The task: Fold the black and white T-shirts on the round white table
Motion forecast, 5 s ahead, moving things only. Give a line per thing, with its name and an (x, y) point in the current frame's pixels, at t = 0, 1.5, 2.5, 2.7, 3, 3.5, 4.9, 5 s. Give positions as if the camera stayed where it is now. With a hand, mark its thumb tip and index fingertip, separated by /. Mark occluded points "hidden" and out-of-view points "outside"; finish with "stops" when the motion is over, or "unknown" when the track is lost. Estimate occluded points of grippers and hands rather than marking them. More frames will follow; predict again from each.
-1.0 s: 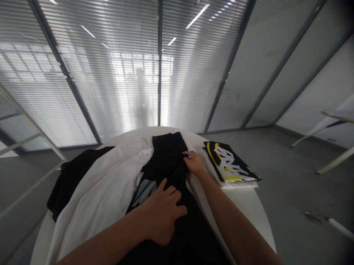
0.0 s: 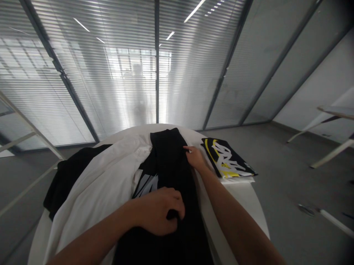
black T-shirt with gray print: (171, 181) (169, 188) (164, 194) (163, 193) (161, 191) (164, 191) (169, 194) (169, 193)
left hand: (174, 222)/(181, 225) (157, 171)/(159, 170) (146, 204)/(149, 178) (148, 193)/(150, 179) (147, 182)/(147, 174) (147, 184)/(148, 175) (148, 200)/(154, 182) (148, 203)/(154, 182)
right hand: (188, 152)/(184, 147) (162, 161)/(157, 159) (179, 167)/(184, 170) (174, 161)/(178, 162) (176, 153)/(176, 151) (193, 158)/(184, 134) (199, 192)/(190, 189) (194, 188)/(190, 189)

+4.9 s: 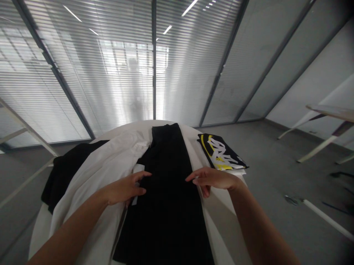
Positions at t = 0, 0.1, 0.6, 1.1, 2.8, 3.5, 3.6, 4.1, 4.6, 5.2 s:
black T-shirt with gray print: (166, 185) (166, 185) (166, 187) (170, 185) (170, 177) (170, 177) (170, 177) (169, 174) (168, 175) (168, 179)
left hand: (146, 192)/(151, 175) (146, 194)/(152, 176) (147, 213)/(156, 196) (156, 157)/(152, 158) (160, 142)/(158, 142) (158, 143)/(159, 139) (158, 143)/(158, 139) (157, 140)/(155, 135) (155, 140)/(154, 133) (156, 139)/(154, 138)
right hand: (194, 183)/(185, 181) (189, 179)/(186, 181) (183, 171)/(183, 172) (184, 146)/(185, 145) unknown

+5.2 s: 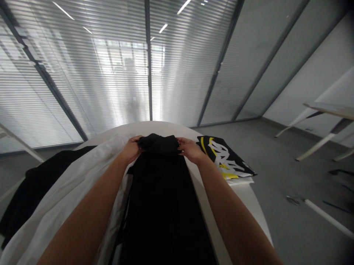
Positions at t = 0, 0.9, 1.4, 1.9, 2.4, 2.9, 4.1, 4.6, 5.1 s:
black T-shirt with gray print: (163, 193) (162, 199) (162, 200) (163, 199) (163, 200) (162, 199) stops
left hand: (149, 145)/(146, 143) (139, 154)/(144, 158) (145, 154)/(153, 152) (149, 156)/(152, 148) (157, 156)/(155, 148) (150, 147)/(148, 147) (147, 138)/(143, 135) (142, 140)/(139, 136) (139, 147)/(141, 140)
right hand: (179, 149)/(174, 139) (182, 151)/(180, 150) (179, 148)/(179, 144) (182, 146)/(182, 143) (166, 151)/(167, 145) (168, 151)/(172, 147) (176, 137)/(178, 135) (181, 137)/(183, 134) (185, 144)/(183, 141)

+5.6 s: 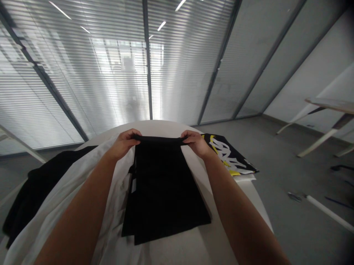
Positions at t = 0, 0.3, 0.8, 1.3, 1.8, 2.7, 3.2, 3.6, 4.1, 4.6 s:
black T-shirt with gray print: (164, 187) (164, 190) (165, 192) (164, 192) (165, 191) (165, 191) (164, 195) (164, 192) (165, 184) (165, 162)
left hand: (141, 143)/(141, 137) (140, 151)/(143, 145) (142, 151)/(140, 151) (146, 152)/(141, 151) (146, 153)/(145, 145) (159, 153)/(155, 146) (150, 157)/(152, 152) (148, 151)/(148, 149) (148, 154)/(149, 148) (150, 144)/(152, 137)
right hand: (185, 141)/(183, 138) (188, 147)/(186, 145) (177, 149)/(180, 147) (174, 152)/(175, 146) (176, 146)/(177, 141) (166, 149)/(168, 145) (170, 158)/(174, 153) (172, 153)/(175, 151) (174, 145)/(179, 146) (186, 140)/(187, 138)

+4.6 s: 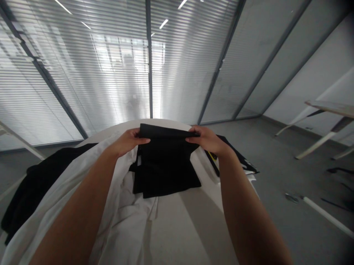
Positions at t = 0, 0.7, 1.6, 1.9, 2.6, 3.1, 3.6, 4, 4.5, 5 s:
black T-shirt with gray print: (166, 160) (167, 179) (166, 164) (167, 167) (166, 167) (164, 166) (170, 178) (168, 176) (207, 142) (226, 152)
left hand: (151, 142)/(153, 136) (150, 164)/(146, 163) (150, 148)/(150, 145) (164, 151)/(163, 143) (162, 152)/(159, 146) (157, 155)/(156, 147) (138, 173)/(134, 162) (128, 170)/(131, 161) stops
right hand: (187, 139)/(188, 138) (176, 159)/(177, 156) (174, 148)/(176, 148) (169, 145)/(170, 141) (167, 151)/(169, 148) (167, 151)/(169, 148) (173, 167)/(176, 163) (173, 163)/(173, 162) (210, 129)/(208, 127) (230, 153)/(233, 147)

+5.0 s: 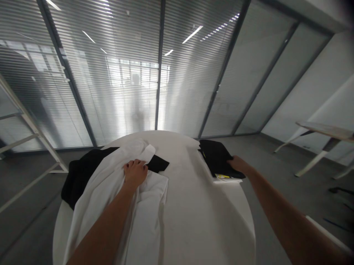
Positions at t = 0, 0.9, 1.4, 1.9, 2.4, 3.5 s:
white T-shirt: (113, 196) (114, 193) (119, 199) (122, 200) (119, 194) (121, 198)
left hand: (145, 166)/(145, 163) (143, 162)/(143, 162) (123, 158)/(122, 156) (132, 156)/(132, 154) (157, 171)/(159, 164) (135, 162)/(131, 156)
right hand: (222, 158)/(225, 155) (176, 173)/(175, 166) stops

